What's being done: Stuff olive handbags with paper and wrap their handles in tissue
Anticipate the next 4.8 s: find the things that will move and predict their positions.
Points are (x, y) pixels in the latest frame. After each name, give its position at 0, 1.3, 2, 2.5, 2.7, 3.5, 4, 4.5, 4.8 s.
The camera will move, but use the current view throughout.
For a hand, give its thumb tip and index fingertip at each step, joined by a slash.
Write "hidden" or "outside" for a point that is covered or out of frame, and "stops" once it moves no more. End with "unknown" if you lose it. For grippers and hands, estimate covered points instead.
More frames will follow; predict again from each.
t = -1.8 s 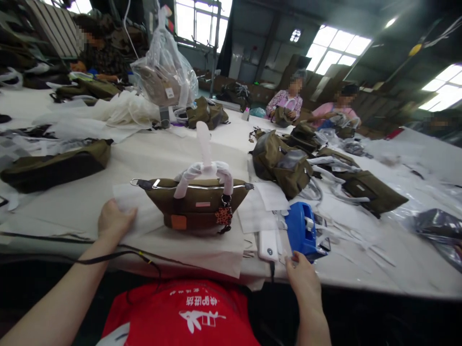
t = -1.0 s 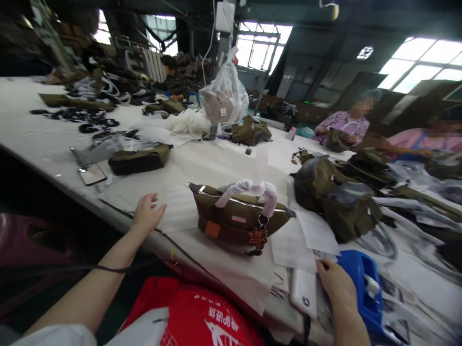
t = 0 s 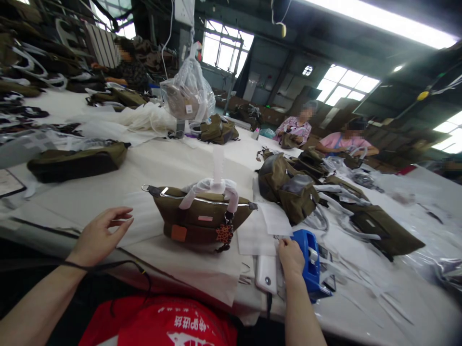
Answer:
brown knotted bag charm: (224, 234) (224, 234) (228, 231) (226, 237) (223, 237) (221, 247) (217, 246) stops
left hand: (133, 220)/(132, 212) (205, 254)/(201, 267) (224, 226)/(226, 221) (225, 231)/(225, 227) (224, 224)/(225, 230) (222, 234)/(222, 239) (223, 234)/(222, 238) (223, 238)/(222, 241) (223, 238)/(223, 241)
right hand: (283, 241)/(282, 243) (230, 264)/(230, 247) (226, 238)/(223, 240) (233, 246)/(229, 252) (227, 248)/(223, 256) (217, 258)/(215, 265) (226, 260)/(222, 266) (232, 245)/(228, 243) (229, 242)/(225, 243)

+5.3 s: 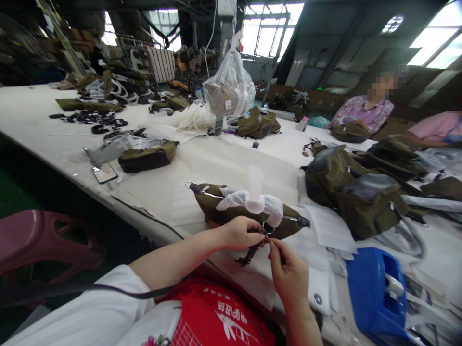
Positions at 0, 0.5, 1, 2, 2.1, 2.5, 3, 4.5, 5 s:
brown knotted bag charm: (258, 243) (260, 238) (265, 240) (263, 234) (261, 235) (258, 233) (261, 239) (249, 261) (249, 261)
left hand: (264, 237)/(266, 243) (263, 219)/(260, 241) (265, 225)/(265, 228) (270, 219)/(265, 222) (270, 218)/(265, 218) (255, 218)/(256, 215) (264, 224)/(262, 219) unknown
right hand: (272, 246)/(267, 242) (271, 239)/(267, 236) (272, 235)/(267, 231) (272, 220)/(267, 223) (272, 221)/(267, 225) (272, 224)/(270, 229) (269, 225)/(272, 224) (284, 243)/(278, 245) (273, 251)/(271, 263)

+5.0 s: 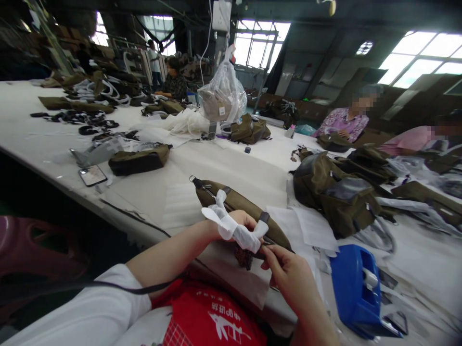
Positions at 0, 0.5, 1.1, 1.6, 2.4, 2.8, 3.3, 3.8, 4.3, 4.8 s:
brown knotted bag charm: (244, 258) (244, 258) (244, 258) (244, 258) (250, 238) (253, 239) (260, 239) stops
white tissue sheet: (182, 205) (182, 205) (182, 205) (182, 205) (180, 205) (183, 214) (238, 258) (253, 277) (241, 266) (242, 266)
left hand: (264, 242)/(260, 242) (259, 247)/(257, 248) (261, 245)/(258, 249) (265, 232)/(265, 233) (176, 206)/(159, 201) (177, 219)/(181, 212) (227, 258)/(244, 251) (263, 231)/(279, 251) (248, 229)/(260, 237) (248, 224)/(266, 236)
right hand: (264, 249)/(262, 261) (259, 253)/(260, 269) (258, 252)/(259, 267) (268, 236)/(265, 249) (252, 234)/(263, 234) (256, 235)/(265, 236) (268, 234)/(270, 234) (267, 237)/(270, 235) (262, 244)/(267, 241) (259, 252)/(262, 244)

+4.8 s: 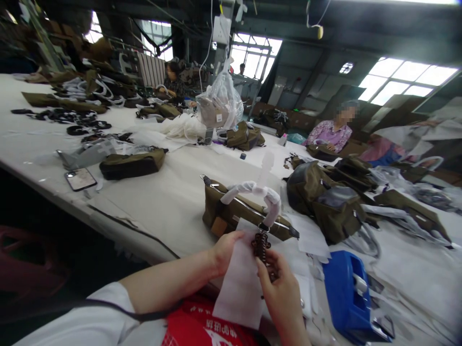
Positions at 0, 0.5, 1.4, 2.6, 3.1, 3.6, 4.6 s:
brown knotted bag charm: (262, 250) (260, 250) (263, 255) (248, 251) (242, 250) hidden hidden
white tissue sheet: (242, 277) (243, 275) (251, 272) (241, 272) (232, 269) (221, 293) (238, 269)
left hand: (247, 233)/(265, 245) (247, 235)/(260, 241) (270, 245)/(267, 240) (264, 252)/(265, 244) (257, 250)/(260, 247) (249, 258)/(250, 247) (264, 251)/(263, 258)
right hand: (259, 262)/(261, 254) (259, 250)/(265, 248) (249, 267)/(253, 268) (260, 241)/(252, 241) (256, 238)/(258, 249) (258, 243)/(259, 251) (262, 240)/(261, 250)

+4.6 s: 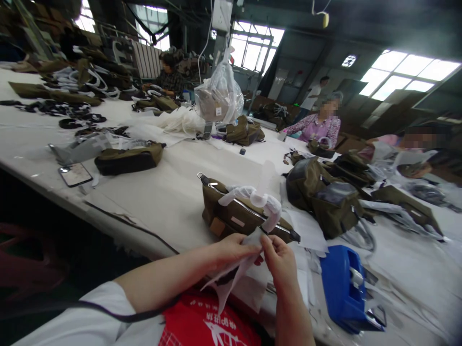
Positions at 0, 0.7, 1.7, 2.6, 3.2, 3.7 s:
left hand: (265, 247)/(264, 253) (265, 243)/(261, 248) (266, 242)/(262, 248) (265, 246)/(261, 253) (259, 240)/(262, 250) (254, 238)/(260, 255)
right hand: (263, 236)/(262, 246) (384, 310)/(372, 314) (341, 289)/(342, 285) (259, 235)/(268, 254) (283, 250)/(276, 256) (272, 249)/(257, 252)

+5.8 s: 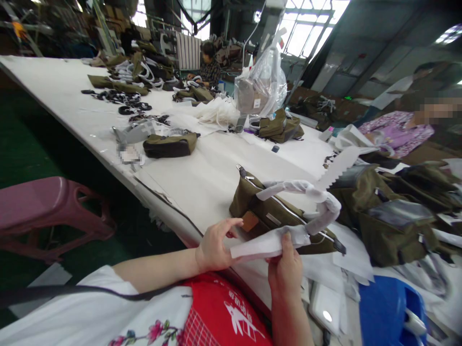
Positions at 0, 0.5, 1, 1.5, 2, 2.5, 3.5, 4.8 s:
white tissue sheet: (267, 244) (266, 241) (267, 240) (269, 247) (267, 243) (269, 251) (272, 254) (276, 248)
left hand: (249, 254)/(245, 222) (253, 253)/(255, 255) (251, 255)/(246, 259) (244, 266)/(249, 272) (249, 266)/(252, 266) (260, 266)/(257, 269) (268, 268)/(260, 267) (267, 259)/(259, 256)
right hand: (285, 234)/(278, 244) (282, 235)/(276, 253) (266, 252)/(263, 259) (270, 252)/(267, 263) (265, 244)/(262, 254) (270, 254)/(267, 259) outside (266, 265)/(261, 268)

